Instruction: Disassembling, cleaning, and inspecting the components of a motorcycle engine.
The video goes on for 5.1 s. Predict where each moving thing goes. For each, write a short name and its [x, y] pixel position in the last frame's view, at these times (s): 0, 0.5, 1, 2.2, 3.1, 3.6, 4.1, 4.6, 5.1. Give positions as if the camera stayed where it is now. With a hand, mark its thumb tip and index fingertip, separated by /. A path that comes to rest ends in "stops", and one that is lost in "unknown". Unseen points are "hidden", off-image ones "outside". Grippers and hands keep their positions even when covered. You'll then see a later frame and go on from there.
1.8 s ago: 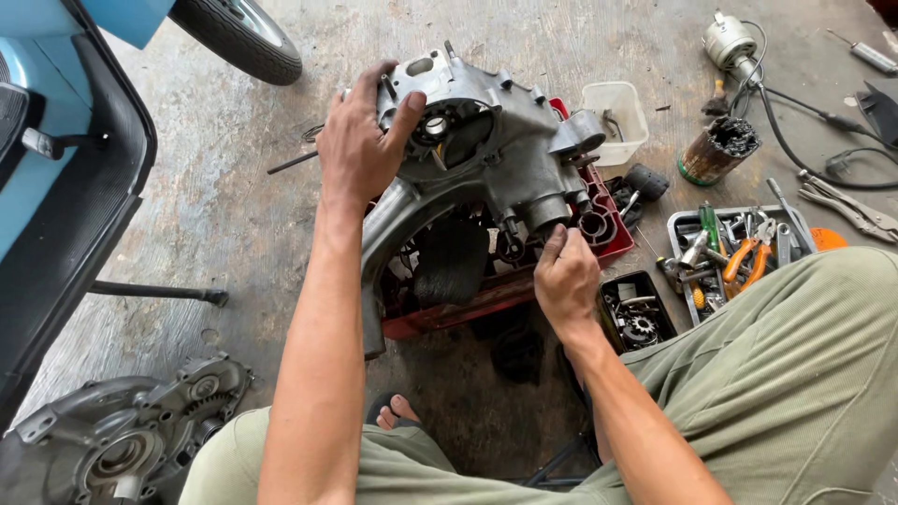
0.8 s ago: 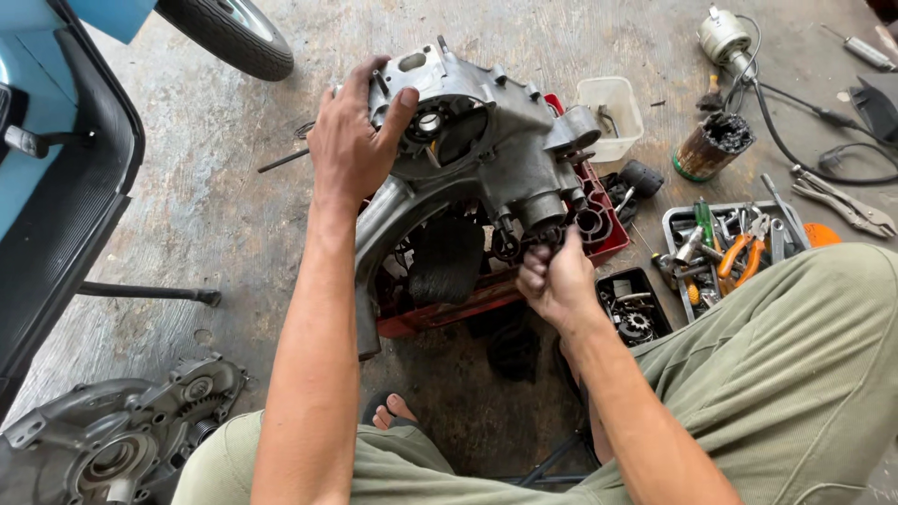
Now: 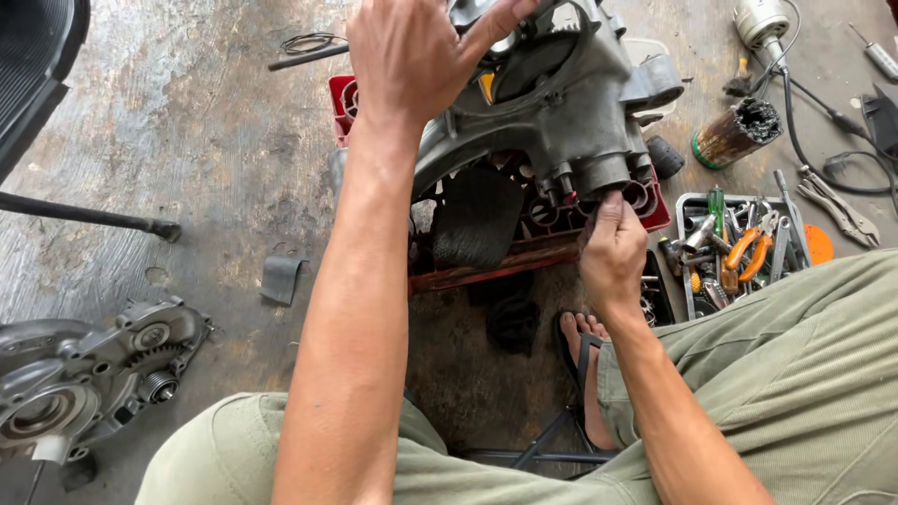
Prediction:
grey metal engine crankcase half: [519, 109] [511, 92] [506, 84] [480, 92] [486, 79] [485, 109] [493, 129] [499, 125] [541, 107]
left hand: [527, 14]/outside outside unknown
right hand: [612, 195]/[596, 230] [627, 152]/[600, 209] [634, 117]/[599, 181] [606, 99]/[645, 93] [607, 90]/[653, 50] [621, 136]/[630, 134] [602, 184]/[621, 179] [644, 185]/[642, 183] [862, 125]/[845, 143]

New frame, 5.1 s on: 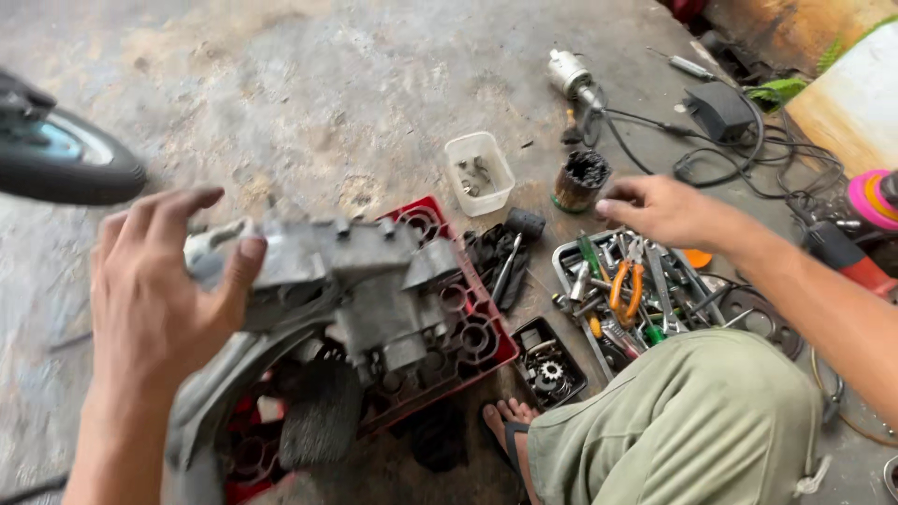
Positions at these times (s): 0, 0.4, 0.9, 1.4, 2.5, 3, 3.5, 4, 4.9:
grey metal engine crankcase half: [316, 306] [340, 270] [340, 270] [347, 287] [351, 288] stops
orange-handled pliers: [629, 281] [629, 281] [631, 247] [464, 186] [417, 203] [450, 203] [430, 206] [414, 212] [409, 213]
left hand: [260, 244]/[221, 192] [562, 257]/[557, 213] [593, 271]/[590, 240] [351, 213]/[328, 197] [285, 290]/[291, 230] [274, 272]/[286, 226] [280, 291]/[302, 226] [285, 289]/[301, 220] [312, 307]/[302, 217]
right hand: [596, 210]/[600, 219] [608, 260]/[636, 258] [622, 271]/[636, 264] [500, 202]/[484, 197] [401, 243]/[414, 231] [488, 235]/[461, 223] [473, 221]/[441, 219] [453, 219]/[421, 217] [446, 216]/[413, 214]

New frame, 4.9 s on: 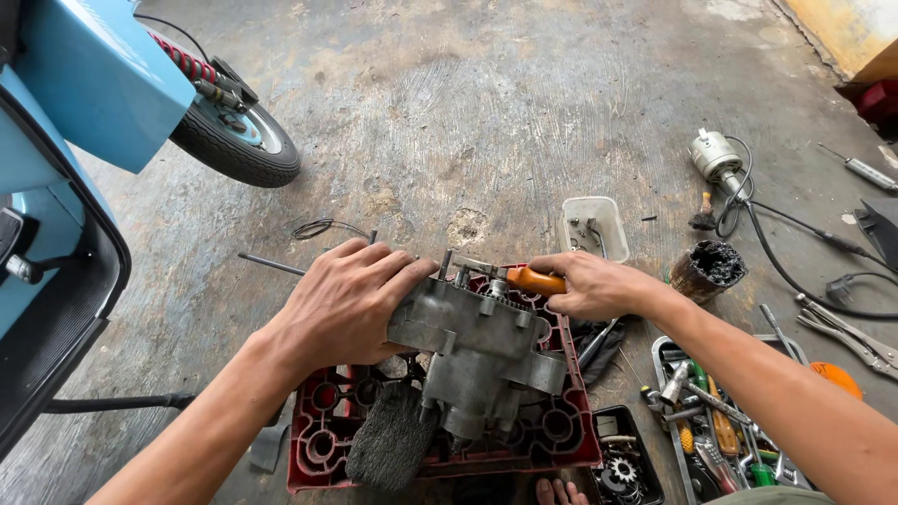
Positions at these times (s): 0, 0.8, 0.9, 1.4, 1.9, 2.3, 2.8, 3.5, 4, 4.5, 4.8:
grey metal engine crankcase half: [453, 344] [459, 338] [458, 339] [455, 338] [457, 343] [455, 341] [436, 340] [440, 342] [441, 339] [441, 338] [422, 337]
left hand: [413, 349]/[430, 267] [435, 322]/[435, 279] [434, 320]/[435, 278] [441, 320]/[436, 270] [433, 318]/[435, 272] [435, 315]/[433, 269] [446, 313]/[433, 267] [443, 310]/[436, 266] [418, 318]/[426, 269] [422, 306]/[426, 272] [435, 300]/[430, 266]
right hand: [560, 293]/[525, 279] [565, 289]/[531, 265] [561, 286]/[531, 261] [545, 275]/[546, 285] [566, 297]/[526, 270] [540, 274]/[542, 280] [541, 303]/[533, 290] [549, 303]/[529, 283] [559, 286]/[530, 269] [547, 287]/[518, 264] [538, 297]/[519, 273]

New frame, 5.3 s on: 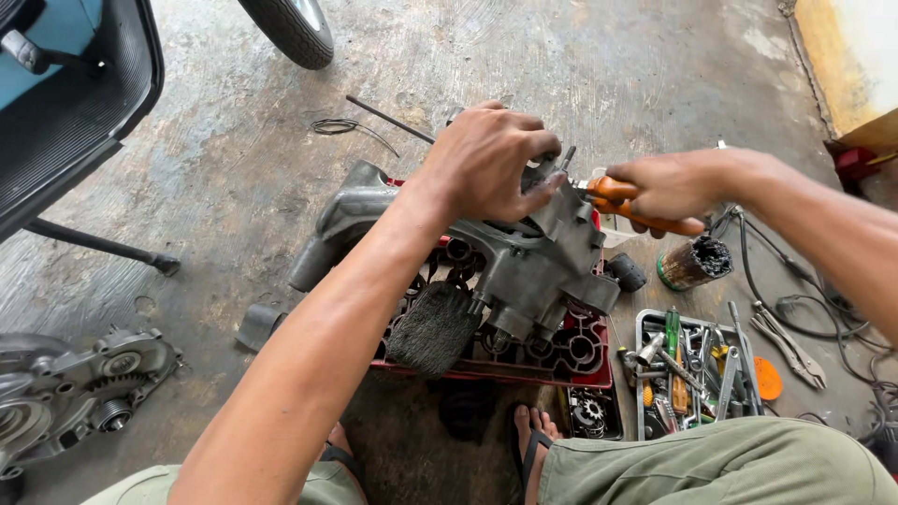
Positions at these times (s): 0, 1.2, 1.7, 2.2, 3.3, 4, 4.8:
grey metal engine crankcase half: [498, 236] [487, 239] [501, 227] [495, 231] [515, 232] [530, 233] [553, 226]
orange-handled pliers: [617, 198] [620, 191] [616, 205] [691, 227] [375, 296] [382, 287] hidden
translucent plastic parts tub: [615, 227] [615, 227] [615, 227] [615, 227] [615, 227] [615, 227] [627, 203]
left hand: [566, 176]/[553, 155] [570, 161]/[544, 149] [553, 168]/[552, 146] [564, 159]/[553, 138] [553, 188]/[542, 128] [550, 189]/[545, 133] [517, 169]/[523, 142]
right hand: [639, 212]/[612, 205] [639, 203]/[604, 195] [649, 217]/[620, 215] [698, 247]/[695, 240] [357, 320]/[380, 302] [309, 356]/[336, 303] [630, 221]/[627, 218]

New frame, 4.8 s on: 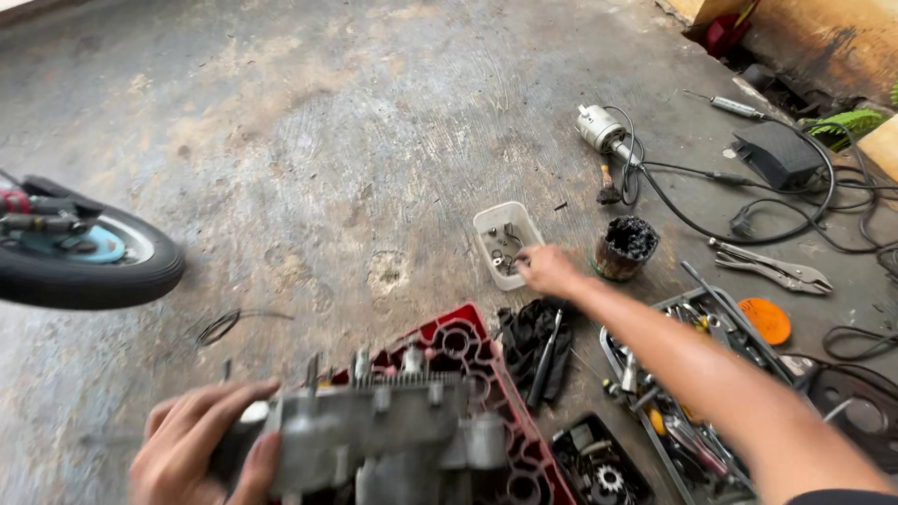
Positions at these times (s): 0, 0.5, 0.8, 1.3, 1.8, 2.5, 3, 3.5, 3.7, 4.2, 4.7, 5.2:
grey metal engine crankcase half: [358, 449] [354, 439] [358, 430] [344, 467] [329, 477] [324, 472] [329, 480] [334, 483] [330, 476] [314, 474] [312, 483] [322, 459]
translucent plastic parts tub: [508, 243] [506, 239] [497, 229] [554, 299] outside outside outside outside stops
left hand: [273, 429]/[270, 386] [231, 462]/[245, 434] [266, 426]/[263, 380] [295, 463]/[263, 382] [289, 456]/[267, 363] [302, 464]/[259, 355] [328, 485]/[255, 388] [331, 476]/[256, 388] [328, 470]/[265, 395] [327, 476]/[254, 383] [282, 494]/[235, 359] [303, 439]/[247, 349]
right hand: [515, 267]/[515, 259] [508, 280]/[510, 278] [509, 272]/[512, 272] [603, 371]/[592, 358] outside outside outside outside outside outside outside [390, 436]/[384, 423]

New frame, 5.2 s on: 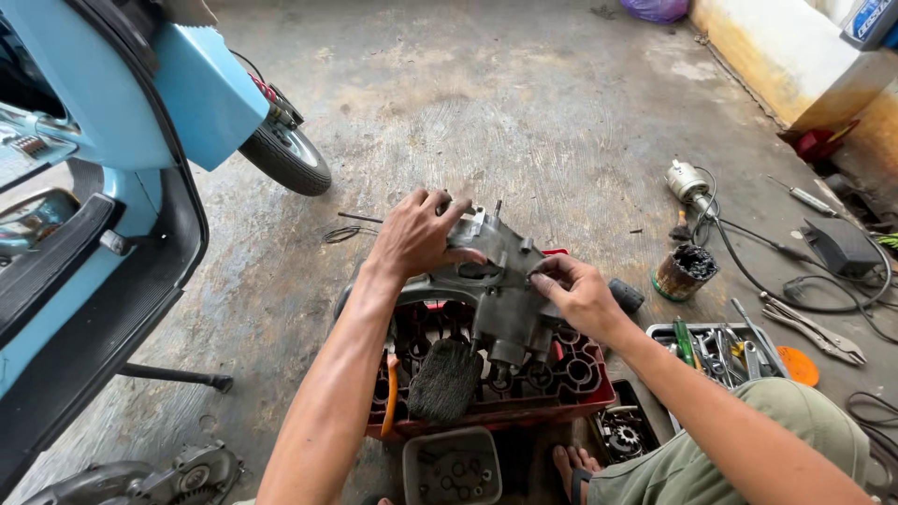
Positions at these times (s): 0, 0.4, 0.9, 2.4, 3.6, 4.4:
black rubber tire piece: [443, 380] [443, 380] [443, 380] [478, 414] [448, 481] hidden
small thin metal ring: [536, 274] [537, 249] [543, 277] [582, 281] [489, 374] [472, 385]
left hand: [484, 258]/[467, 199] [485, 255]/[454, 207] [480, 253]/[452, 200] [512, 384]/[482, 365] [486, 377]/[486, 376] [474, 389]/[471, 391]
right hand: [532, 279]/[527, 273] [531, 253]/[526, 250] [537, 276]/[533, 271] [588, 283]/[583, 280] [496, 436]/[506, 444] [490, 483]/[478, 456]

